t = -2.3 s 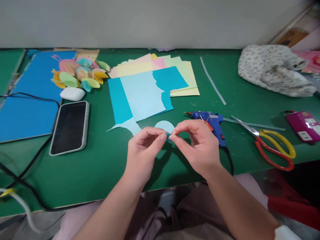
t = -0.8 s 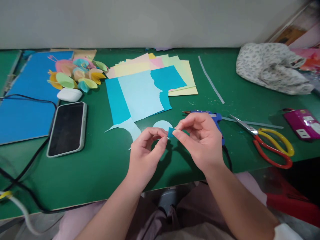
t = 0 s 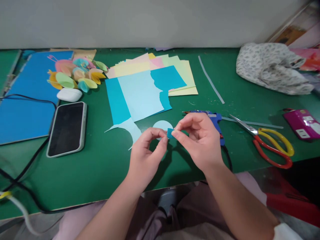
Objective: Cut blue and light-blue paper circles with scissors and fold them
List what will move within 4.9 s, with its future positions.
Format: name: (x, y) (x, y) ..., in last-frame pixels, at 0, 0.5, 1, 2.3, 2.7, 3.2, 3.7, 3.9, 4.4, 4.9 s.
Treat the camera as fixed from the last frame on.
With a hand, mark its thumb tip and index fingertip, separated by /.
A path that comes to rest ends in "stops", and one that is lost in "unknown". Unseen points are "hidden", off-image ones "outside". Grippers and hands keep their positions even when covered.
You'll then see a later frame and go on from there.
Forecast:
folded blue paper circle: (170, 133) (166, 135) (165, 136) (162, 130) (164, 130) (163, 132) (164, 133) stops
left hand: (166, 137)/(165, 140) (164, 136)/(163, 138) (160, 133)/(163, 137) (162, 133)/(157, 132) (165, 134)/(159, 132) (153, 135)/(156, 130) (155, 136)/(158, 133) (156, 137)/(161, 136) (156, 139)/(161, 137) (156, 137)/(159, 138)
right hand: (174, 132)/(181, 125) (170, 136)/(175, 128) (172, 133)/(172, 133) (166, 135)/(165, 130) (170, 132)/(168, 133) (171, 131)/(165, 134) (169, 132)/(163, 133) (168, 133)/(162, 133) stops

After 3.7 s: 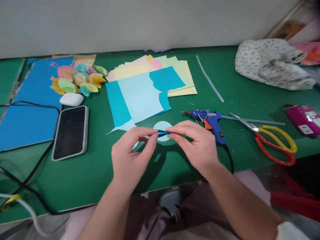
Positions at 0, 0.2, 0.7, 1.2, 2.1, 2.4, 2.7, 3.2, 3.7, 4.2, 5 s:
left hand: (155, 137)/(157, 133) (155, 138)/(161, 136) (156, 139)/(161, 138) (156, 138)/(159, 138) (152, 136)/(157, 135) (156, 138)/(158, 139) (155, 138)/(157, 140) (157, 134)/(154, 129) (156, 132)/(153, 126) (155, 131)/(154, 126) (164, 137)/(161, 132)

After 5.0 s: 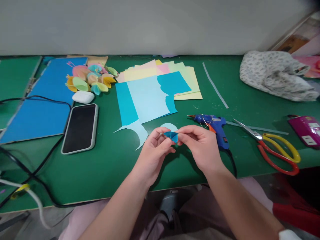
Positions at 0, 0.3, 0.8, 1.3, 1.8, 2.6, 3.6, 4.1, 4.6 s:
folded blue paper circle: (171, 137) (174, 139) (175, 148) (175, 146) (170, 136) (172, 133) (173, 132) (171, 131) (169, 133)
left hand: (173, 137)/(169, 132) (175, 139)/(171, 136) (176, 148)/(173, 146) (176, 143)/(173, 145) (161, 135)/(165, 132) (168, 145)/(165, 128) (168, 151)/(164, 126) (154, 144)/(152, 118) (163, 139)/(167, 135)
right hand: (175, 135)/(175, 135) (175, 138)/(178, 137) (179, 147)/(178, 148) (180, 144)/(177, 146) (180, 135)/(174, 136) (180, 133)/(174, 135) (180, 133)/(175, 134) stops

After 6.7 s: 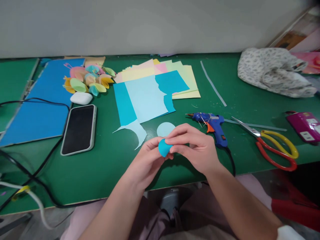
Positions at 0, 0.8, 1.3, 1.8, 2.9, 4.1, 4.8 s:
folded blue paper circle: (165, 147) (166, 157) (168, 158) (166, 150) (167, 144) (166, 146) (168, 154)
left hand: (172, 146)/(170, 148) (177, 157)/(176, 155) (177, 157)/(177, 154) (175, 151)/(169, 151) (165, 145)/(170, 147) (172, 145)/(168, 144) (175, 151)/(175, 151)
right hand: (169, 146)/(165, 146) (174, 157)/(166, 156) (174, 158)/(169, 154) (168, 154)/(166, 148) (169, 143)/(164, 141) (168, 146)/(165, 140) (173, 149)/(167, 146)

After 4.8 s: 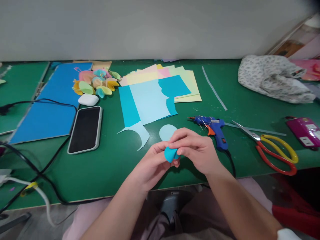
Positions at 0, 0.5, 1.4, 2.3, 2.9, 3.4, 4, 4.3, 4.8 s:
folded blue paper circle: (171, 154) (171, 147) (171, 146) (173, 144) (173, 143) (175, 143) (176, 144) (163, 137) (166, 144)
left hand: (178, 151)/(178, 152) (174, 144)/(174, 146) (174, 144)/(173, 147) (175, 147)/(171, 149) (172, 143)/(172, 151) (174, 143)/(172, 153) (174, 144)/(172, 152) (160, 139)/(162, 143) (165, 145)/(164, 144)
right hand: (176, 149)/(171, 146) (172, 148)/(170, 141) (171, 147)/(169, 142) (168, 150)/(166, 143) (171, 147)/(165, 141) (169, 148)/(163, 141) (184, 131)/(172, 134) (181, 129)/(174, 130) (167, 144)/(164, 139)

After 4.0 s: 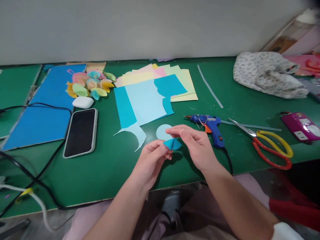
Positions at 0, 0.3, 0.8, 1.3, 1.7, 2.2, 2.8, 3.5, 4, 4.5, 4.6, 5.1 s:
folded blue paper circle: (172, 144) (159, 137) (163, 145) (139, 134) (146, 135) hidden hidden hidden hidden hidden hidden hidden
light-blue paper circle: (165, 133) (165, 133) (165, 133) (164, 134) (166, 162) (180, 137) (173, 118) (181, 129) (189, 128) (193, 135) (194, 137) (192, 138)
left hand: (170, 144)/(168, 152) (156, 140)/(158, 144) (161, 145)/(160, 144) (136, 135)/(136, 121) (143, 135)/(149, 125) (153, 122)/(159, 117) (170, 114)/(166, 112) (179, 126)/(169, 99) (193, 138)/(187, 115) (195, 138)/(180, 108) (196, 140)/(184, 108) (191, 142)/(186, 108)
right hand: (179, 131)/(167, 134) (176, 129)/(169, 130) (163, 144)/(160, 139) (161, 150)/(162, 133) (165, 192)/(163, 165) (183, 135)/(179, 135) (181, 135)/(177, 117) (187, 141)/(187, 137) (194, 130)/(202, 125) (196, 133)/(210, 120) (197, 132)/(210, 120) (192, 134)/(197, 120)

